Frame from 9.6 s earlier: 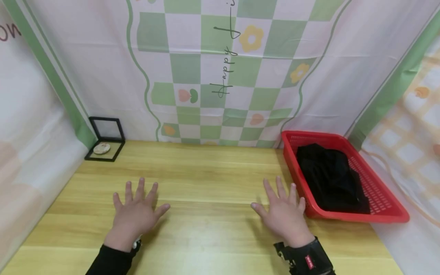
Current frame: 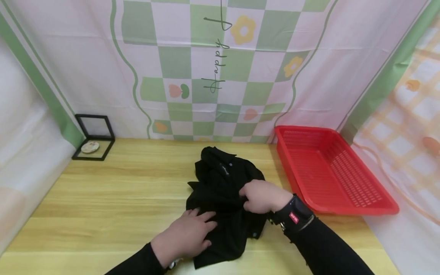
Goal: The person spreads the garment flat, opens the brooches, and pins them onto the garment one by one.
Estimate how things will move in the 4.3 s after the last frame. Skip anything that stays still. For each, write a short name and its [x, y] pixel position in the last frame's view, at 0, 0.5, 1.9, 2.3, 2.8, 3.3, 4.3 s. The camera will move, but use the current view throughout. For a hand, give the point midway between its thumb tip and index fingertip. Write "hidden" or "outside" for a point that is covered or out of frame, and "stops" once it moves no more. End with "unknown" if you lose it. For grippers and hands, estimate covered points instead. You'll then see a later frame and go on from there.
black button-up shirt: [224, 203] [225, 204] [233, 193] [239, 183] [234, 177] [232, 210] [222, 212]
left hand: [224, 236] [223, 239] [235, 217] [217, 177] [208, 178] [214, 200] [201, 179]
right hand: [254, 201] [246, 184] [249, 139] [214, 188] [215, 198] [228, 169] [231, 176]

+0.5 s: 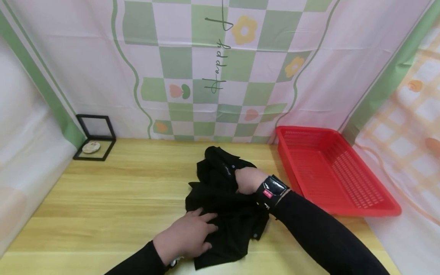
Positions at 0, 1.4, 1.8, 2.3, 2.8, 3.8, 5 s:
black button-up shirt: [225, 205] [234, 194] [240, 184] [235, 178] [233, 211] [222, 213] [205, 195]
left hand: [224, 239] [236, 217] [218, 177] [209, 178] [215, 200] [202, 179] [156, 159]
right hand: [246, 184] [250, 139] [215, 189] [215, 199] [229, 169] [232, 177] [259, 162]

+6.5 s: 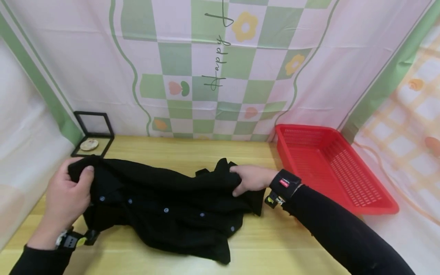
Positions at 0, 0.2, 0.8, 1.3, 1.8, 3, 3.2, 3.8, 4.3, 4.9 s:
black button-up shirt: [173, 206] [170, 206] [185, 206] [195, 205] [182, 200] [174, 192] [173, 193] [179, 194] stops
left hand: [100, 165] [97, 165] [134, 182] [180, 196] [131, 169] [101, 161] [97, 161] [105, 176] [87, 183] [110, 151]
right hand: [239, 183] [243, 192] [243, 157] [239, 159] [258, 173] [277, 148] [281, 154] [290, 141] [308, 150] [280, 149]

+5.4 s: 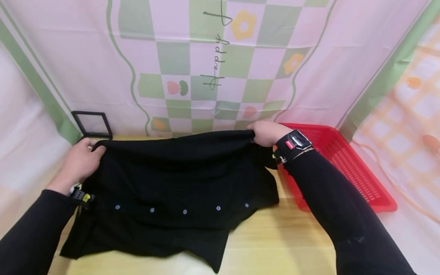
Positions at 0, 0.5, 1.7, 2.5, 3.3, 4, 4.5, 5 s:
left hand: [111, 147] [119, 149] [154, 191] [138, 226] [145, 220] [148, 210] [146, 210] [142, 209]
right hand: [258, 139] [256, 128] [256, 161] [270, 202] [251, 211] [242, 197] [236, 187] [233, 193]

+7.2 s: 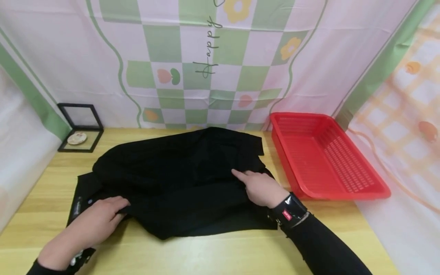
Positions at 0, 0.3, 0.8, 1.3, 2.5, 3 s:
black button-up shirt: [179, 185] [178, 186] [178, 186] [179, 188] [180, 178] [182, 172]
left hand: [139, 211] [138, 210] [138, 211] [155, 223] [157, 215] [154, 202]
right hand: [250, 178] [262, 180] [271, 191] [263, 228] [197, 223] [190, 205]

